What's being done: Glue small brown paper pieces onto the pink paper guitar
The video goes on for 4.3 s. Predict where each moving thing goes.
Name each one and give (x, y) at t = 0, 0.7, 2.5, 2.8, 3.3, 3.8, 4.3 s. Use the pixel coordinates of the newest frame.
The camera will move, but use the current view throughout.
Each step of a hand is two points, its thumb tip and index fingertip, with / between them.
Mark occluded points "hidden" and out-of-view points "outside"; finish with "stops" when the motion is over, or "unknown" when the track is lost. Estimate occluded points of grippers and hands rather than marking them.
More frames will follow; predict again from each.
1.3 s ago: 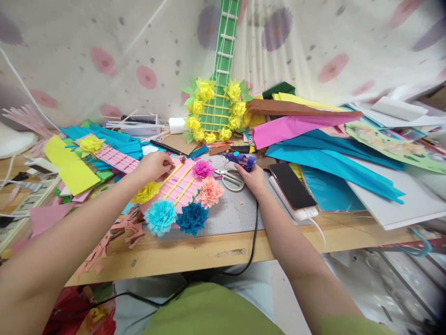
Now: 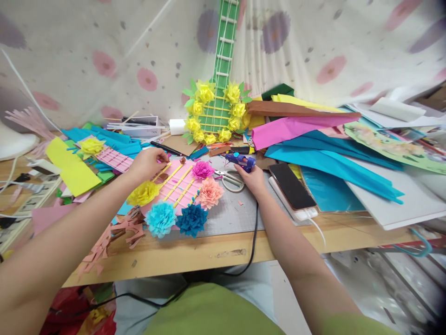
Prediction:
left hand: (168, 165)/(167, 164) (172, 170)/(173, 170) (176, 168)/(172, 162) (175, 165)/(173, 165) (175, 164)/(173, 168) (168, 159)/(170, 162) (170, 159)/(171, 160)

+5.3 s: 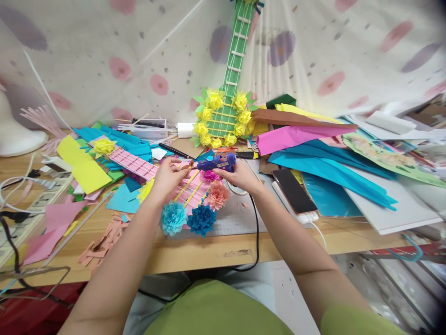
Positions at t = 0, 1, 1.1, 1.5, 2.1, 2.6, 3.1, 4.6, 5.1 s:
blue hot glue gun: (219, 164) (214, 165) (214, 165) (215, 164) (216, 163) (216, 162) (239, 149) (244, 161) (244, 161)
left hand: (190, 170)/(182, 162) (190, 172)/(180, 164) (190, 172)/(180, 164) (191, 172)/(183, 166) (191, 169)/(187, 171) (193, 170)/(187, 171) (192, 166)/(188, 167) (189, 153)/(185, 157) (191, 158)/(180, 157)
right hand: (213, 170)/(214, 170) (209, 171)/(212, 173) (209, 172)/(213, 173) (210, 170)/(215, 174) (210, 169)/(212, 171) (210, 168)/(213, 170) (231, 154)/(234, 163) (194, 157)/(204, 150) (196, 160)/(202, 152)

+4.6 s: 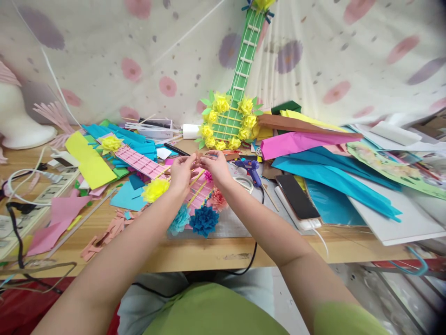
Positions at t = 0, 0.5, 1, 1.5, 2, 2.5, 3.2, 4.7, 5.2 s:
pink paper guitar with flowers: (191, 191) (191, 191) (191, 191) (183, 186) (186, 195) stops
left hand: (195, 153)/(190, 157) (197, 159)/(185, 157) (195, 155)/(186, 153) (146, 178)/(161, 165) (146, 194)/(159, 177) (193, 174)/(201, 166) (194, 172)/(198, 167) (195, 172)/(199, 164) (194, 171)/(198, 164)
right hand: (200, 157)/(209, 152) (201, 161)/(207, 153) (202, 154)/(210, 151) (210, 161)/(215, 155) (203, 169)/(207, 164) (201, 174)/(204, 170) unknown

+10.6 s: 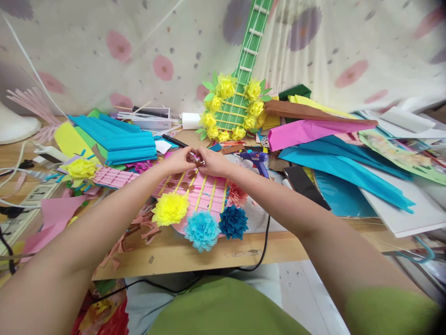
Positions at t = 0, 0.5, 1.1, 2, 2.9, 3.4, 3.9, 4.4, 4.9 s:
left hand: (195, 168)/(197, 158) (195, 169)/(200, 158) (195, 169)/(200, 157) (195, 168)/(200, 155) (196, 168)/(200, 154) (192, 159)/(192, 145) (183, 151)/(179, 150) (185, 164)/(175, 164) (188, 170)/(184, 166)
right hand: (200, 167)/(196, 157) (207, 167)/(202, 156) (202, 168)/(199, 157) (201, 167)/(199, 157) (201, 167)/(199, 156) (207, 163)/(207, 151) (286, 144)/(287, 144) (251, 165)/(258, 163) (250, 165)/(257, 163)

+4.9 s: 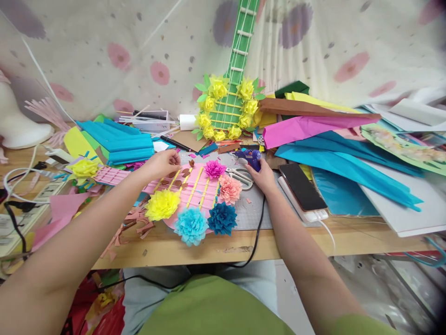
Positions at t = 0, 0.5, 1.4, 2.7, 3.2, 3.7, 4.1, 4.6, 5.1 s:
blue hot glue gun: (250, 157) (251, 157) (252, 157) (210, 157) (211, 156) (211, 156) (244, 143) (247, 154) (247, 158)
small brown paper piece: hidden hidden (184, 174) hidden (187, 167) (187, 161) (187, 155) (191, 155) (192, 150)
right hand: (244, 164)/(252, 161) (245, 164)/(252, 161) (245, 165)/(252, 161) (206, 165)/(210, 164) (205, 164)/(209, 163) (206, 166)/(210, 165) (235, 149)/(238, 153) (244, 154)/(254, 147) (194, 154)/(202, 146)

